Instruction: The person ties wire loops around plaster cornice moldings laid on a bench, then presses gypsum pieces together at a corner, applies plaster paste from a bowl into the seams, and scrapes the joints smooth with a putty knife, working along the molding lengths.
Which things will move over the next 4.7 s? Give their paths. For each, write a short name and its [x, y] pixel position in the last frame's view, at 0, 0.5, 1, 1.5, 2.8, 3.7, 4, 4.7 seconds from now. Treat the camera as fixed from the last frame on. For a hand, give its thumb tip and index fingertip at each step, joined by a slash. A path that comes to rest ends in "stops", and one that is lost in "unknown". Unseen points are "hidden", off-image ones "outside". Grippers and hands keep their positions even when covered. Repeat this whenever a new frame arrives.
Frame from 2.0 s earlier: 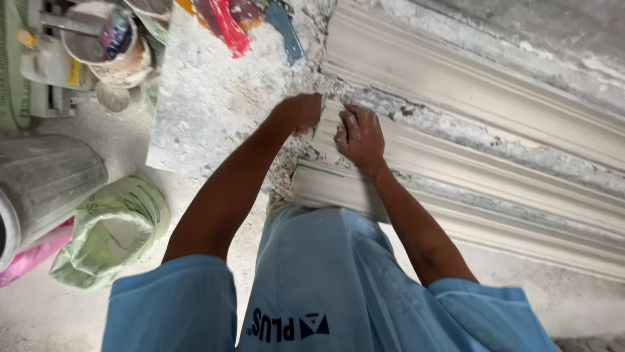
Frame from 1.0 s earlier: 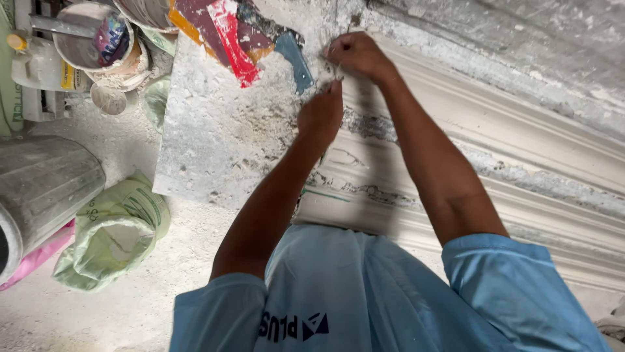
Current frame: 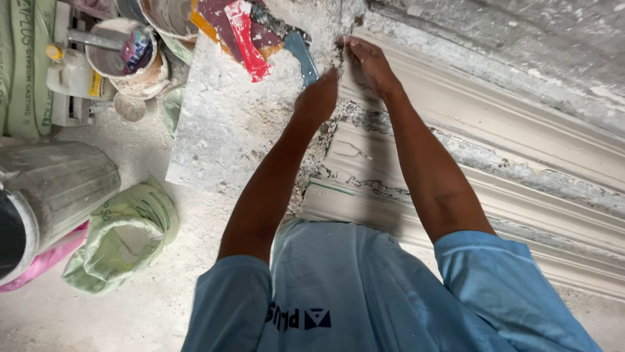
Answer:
left hand: [343, 70]/[341, 63] [342, 89]/[338, 80] [331, 91]/[328, 79] [342, 90]/[340, 81] [321, 100]/[315, 82] [322, 100]/[318, 87] [324, 101]/[321, 90] [325, 105]/[327, 89]
right hand: [341, 29]/[326, 28] [345, 26]/[325, 29] [331, 34]/[323, 38] [344, 27]/[327, 39] [357, 60]/[353, 53] [341, 30]/[333, 58] [345, 35]/[338, 62] [352, 61]/[351, 41]

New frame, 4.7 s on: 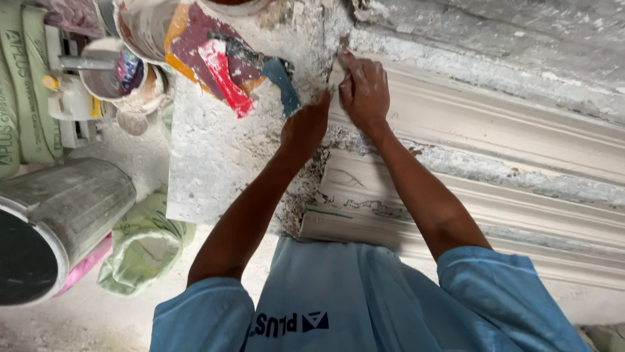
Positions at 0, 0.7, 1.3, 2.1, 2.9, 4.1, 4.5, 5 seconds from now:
putty knife with purple handle: hidden hidden hidden hidden [316, 85] hidden [289, 92] [393, 172]
left hand: [324, 109]/[325, 91] [325, 95]/[323, 85] [330, 79]/[329, 74] [333, 83]/[329, 79] [316, 98]/[309, 81] [331, 89]/[328, 72] [295, 67]/[287, 54] [379, 184]/[379, 159]
right hand: [348, 63]/[345, 42] [335, 56]/[339, 53] [334, 52]/[339, 44] [333, 53]/[337, 47] [328, 78]/[335, 76] [334, 71]/[337, 72] [367, 84]/[368, 70] [393, 188]/[404, 161]

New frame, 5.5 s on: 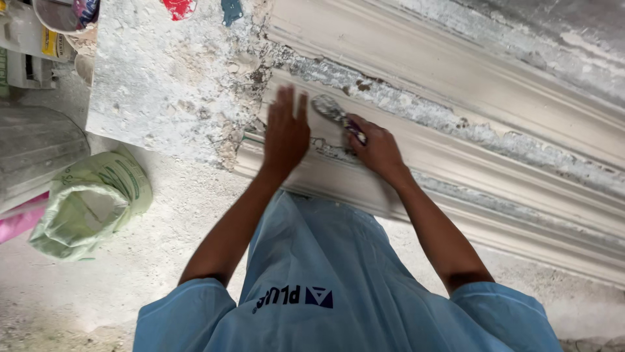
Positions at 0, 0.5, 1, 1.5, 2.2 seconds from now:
putty knife with purple handle: [342, 119] [312, 104] [290, 94] [314, 110] [326, 113]
left hand: [297, 115]/[293, 87] [296, 112]/[298, 95] [268, 102]/[264, 81] [310, 122]/[309, 104] [309, 107]/[315, 104]
right hand: [358, 141]/[357, 119] [332, 118]/[325, 98] [307, 110]/[300, 90] [375, 168]/[389, 146] [417, 186]/[439, 173]

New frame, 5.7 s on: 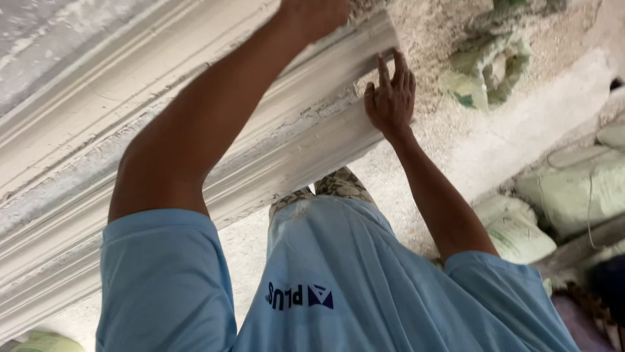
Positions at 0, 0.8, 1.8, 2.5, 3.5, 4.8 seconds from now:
putty knife with purple handle: hidden hidden [400, 83] [396, 85] [412, 19] [409, 1]
right hand: [371, 77]/[380, 48] [365, 82]/[370, 54] [407, 99]/[402, 87] [404, 86]/[397, 75] [411, 29]/[404, 21] [413, 18]/[405, 9]

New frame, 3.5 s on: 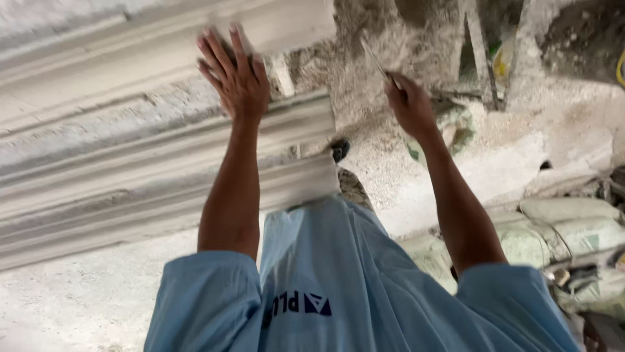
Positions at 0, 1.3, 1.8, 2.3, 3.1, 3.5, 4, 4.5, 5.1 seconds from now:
putty knife with purple handle: [383, 70] [384, 52] [369, 37] outside [383, 190] [366, 175] [339, 137] [376, 127] [255, 151]
left hand: [255, 51]/[230, 22] [260, 54]/[237, 26] [264, 54]/[243, 27] [262, 51]/[241, 21] [243, 24]/outside [236, 126]/[221, 101] [240, 131]/[223, 107] [260, 127]/[244, 103] [247, 153]/[263, 147]
right hand: [379, 80]/[377, 68] [383, 71]/[380, 58] [375, 42]/[373, 33] [365, 0]/outside [385, 188]/[382, 177] [359, 182]/[358, 171] [354, 157]/[353, 145] [381, 138]/[376, 127] [262, 145]/[265, 149]

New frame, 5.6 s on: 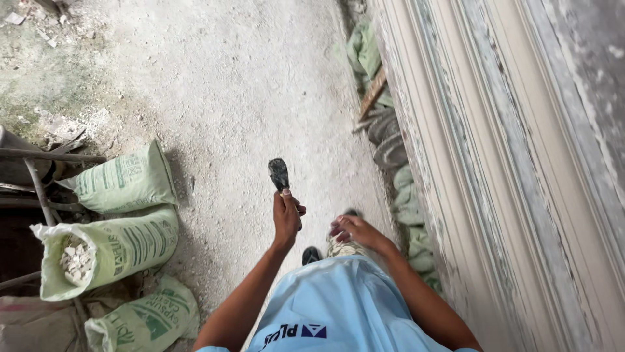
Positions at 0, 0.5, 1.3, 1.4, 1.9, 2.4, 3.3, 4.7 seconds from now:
putty knife with purple handle: [282, 186] [281, 93] outside outside outside outside outside outside
left hand: [288, 187]/[295, 194] [285, 95]/[287, 101] outside outside outside outside outside outside
right hand: [332, 213]/[324, 220] [360, 113]/[343, 120] [386, 47]/[393, 38] [384, 44]/[394, 30] [379, 56]/[390, 43] [376, 58]/[387, 45] [372, 71]/[386, 63] [355, 101]/[374, 142]

